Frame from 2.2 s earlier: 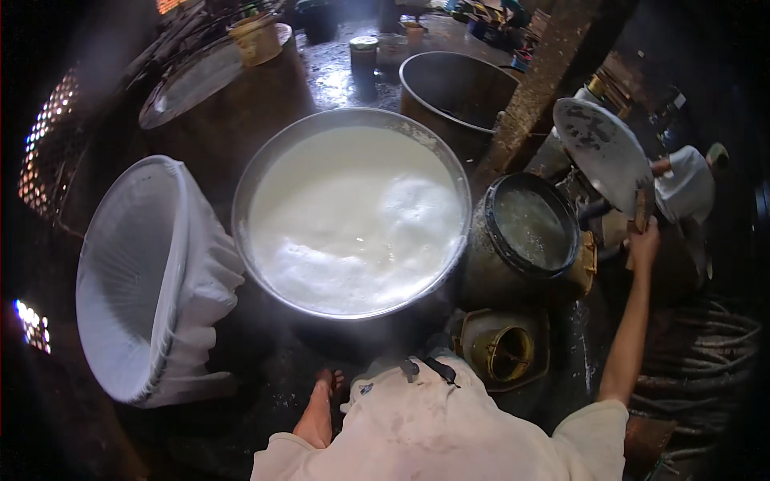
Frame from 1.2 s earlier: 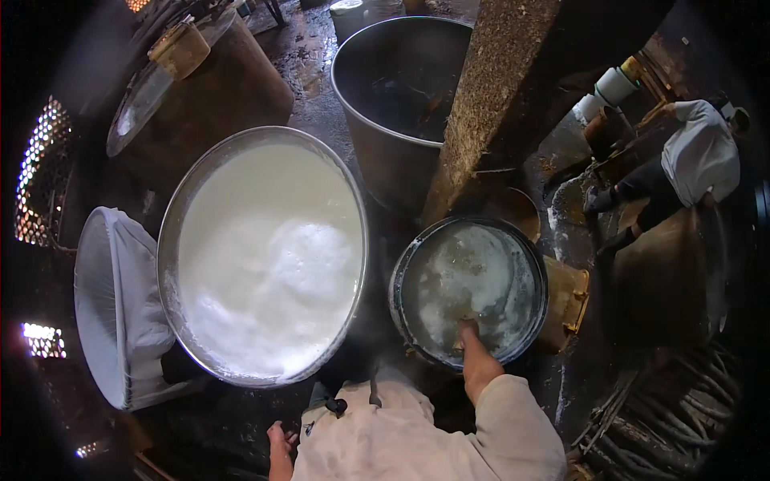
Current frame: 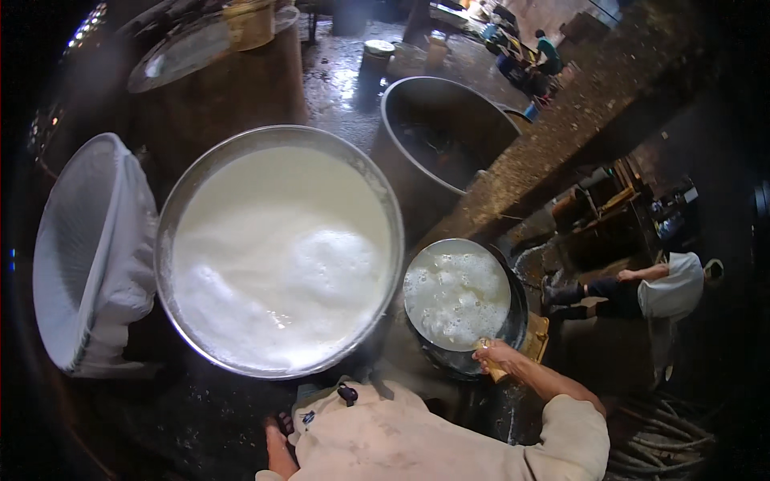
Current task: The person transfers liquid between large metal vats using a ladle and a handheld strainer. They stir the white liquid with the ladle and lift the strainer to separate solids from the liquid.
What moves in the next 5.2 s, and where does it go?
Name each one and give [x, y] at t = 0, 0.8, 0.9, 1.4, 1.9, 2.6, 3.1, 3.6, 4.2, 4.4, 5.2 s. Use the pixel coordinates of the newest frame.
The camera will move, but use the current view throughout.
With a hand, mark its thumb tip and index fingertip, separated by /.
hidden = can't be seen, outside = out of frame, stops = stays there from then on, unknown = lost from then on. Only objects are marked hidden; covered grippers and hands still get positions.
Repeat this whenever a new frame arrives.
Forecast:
wide metal ladle with wooden handle: [457, 296] [277, 274] [278, 274] [386, 225] [478, 298] [450, 302] [474, 303] [413, 294] [270, 272] [279, 265] [483, 267]
left hand: [272, 408]/[283, 410] [248, 441]/[253, 438] [254, 441]/[260, 436] [243, 400]/[247, 398] [265, 378]/[271, 379] [273, 410]/[277, 409] [278, 407]/[284, 407] [268, 407]/[274, 405] [246, 442]/[251, 436] [252, 441]/[261, 439] [246, 370]/[253, 369]
right hand: [474, 353]/[477, 352] [291, 329]/[293, 328] [293, 327]/[295, 326] [407, 273]/[416, 277] [506, 331]/[513, 331] [436, 341]/[438, 343] [478, 351]/[478, 353] [442, 353]/[443, 354] [278, 324]/[280, 325] [283, 318]/[286, 317] [499, 311]/[509, 310]

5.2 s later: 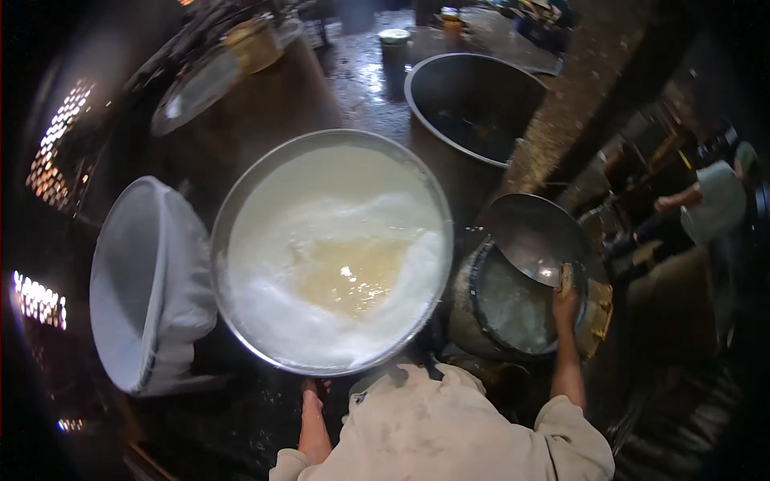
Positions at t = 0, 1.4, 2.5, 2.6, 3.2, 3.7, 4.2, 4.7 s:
wide metal ladle with wooden handle: [537, 240] [529, 280] [331, 267] [324, 269] [388, 237] [546, 266] [507, 290] [505, 282]
left hand: [313, 369]/[320, 368] [281, 389]/[288, 389] [250, 325]/[258, 329] [251, 326]/[258, 330] [250, 325]/[258, 328] [247, 340]/[252, 342] [283, 367]/[286, 370] [285, 368]/[289, 372]
right hand: [557, 285]/[567, 282] [537, 329]/[538, 331] [351, 320]/[352, 320] [340, 320]/[341, 320] [406, 285]/[409, 288] [568, 308]/[582, 301] [499, 322]/[498, 326] [502, 327]/[502, 327]

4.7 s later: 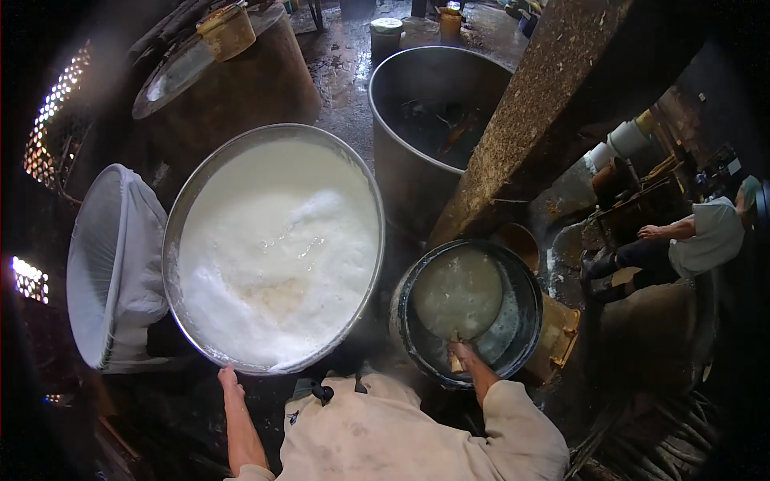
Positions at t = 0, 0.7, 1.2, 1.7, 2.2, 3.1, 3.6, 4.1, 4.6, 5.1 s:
wide metal ladle with wooden handle: [457, 295] [450, 297] [301, 265] [251, 256] [282, 251] [334, 151] [185, 222] [225, 263] [289, 298] [313, 263]
left hand: [226, 358]/[231, 362] [191, 337]/[202, 333] [204, 327]/[214, 333] [208, 326]/[216, 331] [205, 326]/[212, 330] [200, 311]/[200, 311] [197, 301]/[200, 301] [197, 303]/[200, 303] [193, 301]/[197, 303] [192, 311]/[193, 312]
right hand: [449, 342]/[449, 342] [476, 362]/[480, 359] [319, 325]/[321, 327] [258, 302]/[259, 303] [288, 296]/[290, 294] [375, 215]/[387, 204] [203, 224]/[206, 202] [240, 268]/[247, 257] [310, 308]/[317, 295] [363, 275]/[364, 242]

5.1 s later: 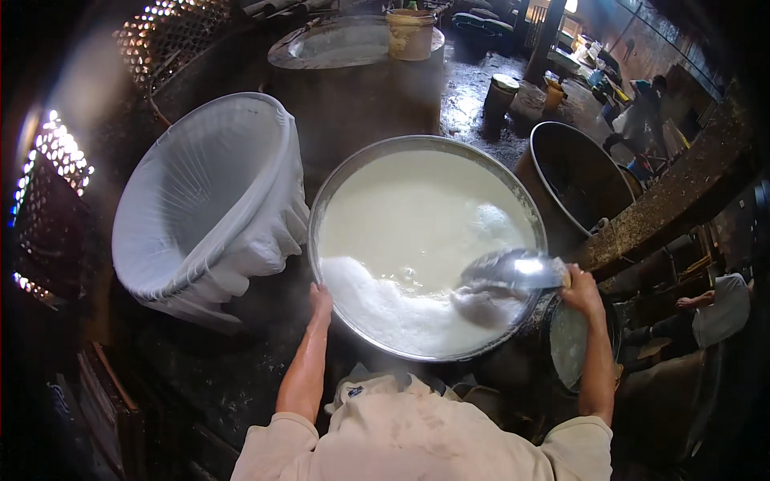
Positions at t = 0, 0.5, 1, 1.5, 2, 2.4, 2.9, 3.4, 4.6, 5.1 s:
wide metal ladle with wooden handle: [515, 271] [487, 250] [428, 281] [379, 276] [378, 208] [407, 260] [467, 309] [519, 245] [386, 291] [375, 201]
left hand: [322, 280]/[316, 281] [327, 276]/[323, 278] [337, 279]/[335, 281] [340, 286]/[336, 279] [347, 284]/[339, 277] [345, 285]/[338, 279] [343, 281]/[335, 278] [333, 279]/[325, 277] [341, 283]/[334, 281] unknown
right hand: [562, 286]/[564, 264] [521, 270]/[524, 267] [466, 303]/[467, 301] [421, 302]/[427, 298] [412, 213]/[419, 201] [437, 267]/[443, 259] [500, 319]/[504, 311] [561, 265]/[567, 248] [425, 318]/[429, 313] [415, 213]/[422, 200]

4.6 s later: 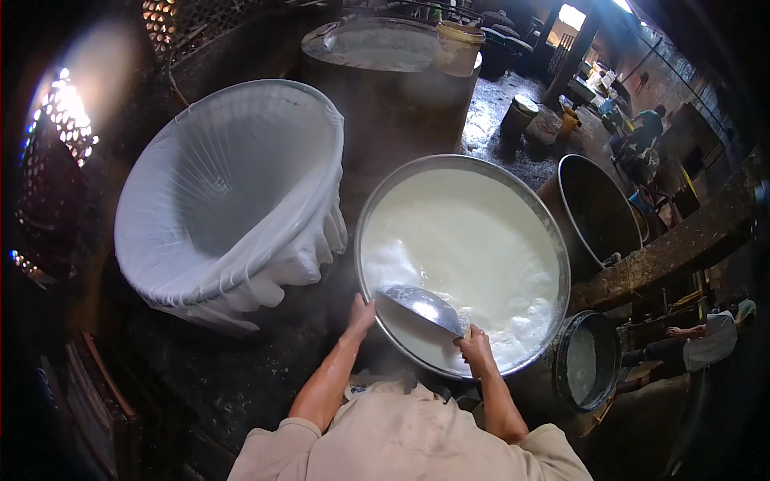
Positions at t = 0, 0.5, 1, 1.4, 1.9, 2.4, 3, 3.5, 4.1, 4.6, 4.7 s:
wide metal ladle with wooden handle: [421, 309] [419, 219] [438, 288] [480, 328] [539, 282] [497, 284] [427, 309] [422, 239] [444, 283] [490, 330] [498, 334]
right hand: [459, 338]/[462, 332] [460, 236]/[466, 222] [466, 297]/[474, 290] [509, 339]/[514, 332] [578, 304]/[581, 292] [528, 302]/[528, 297] [462, 335]/[464, 332] [465, 267]/[470, 250] [473, 292]/[479, 286] [518, 343]/[523, 334] [533, 346]/[539, 334]

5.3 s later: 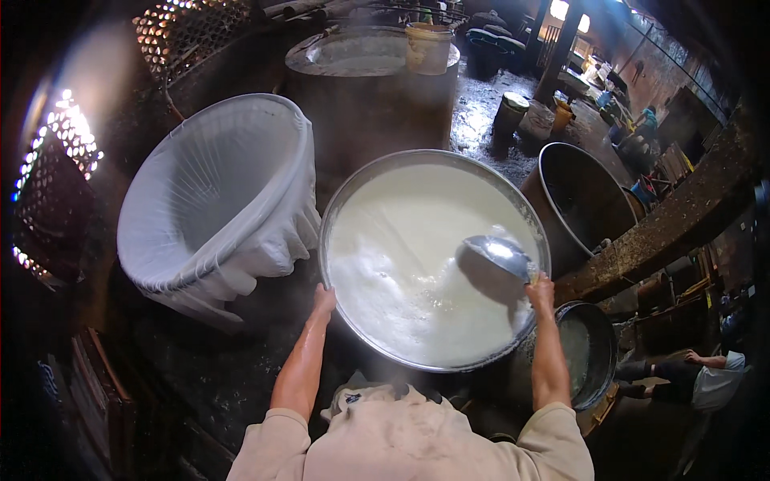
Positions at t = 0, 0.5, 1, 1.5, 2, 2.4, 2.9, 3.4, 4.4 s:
wide metal ladle with wooden handle: [498, 257] [440, 292] [393, 302] [383, 212] [414, 276] [458, 317] [505, 289] [469, 274] [380, 275]
left hand: [332, 285]/[327, 283] [334, 286]/[327, 282] [343, 290]/[336, 287] [347, 291]/[340, 286] [344, 288]/[335, 286] [341, 287]/[335, 285] [329, 287]/[323, 284] [333, 286]/[328, 282] [343, 293]/[337, 288]
right hand: [532, 282]/[537, 273] [474, 314]/[476, 307] [426, 333]/[431, 327] [423, 227]/[429, 215] [447, 284]/[451, 280] [487, 328]/[491, 320] [554, 302]/[556, 288] [508, 293]/[509, 288] [424, 304]/[428, 291]

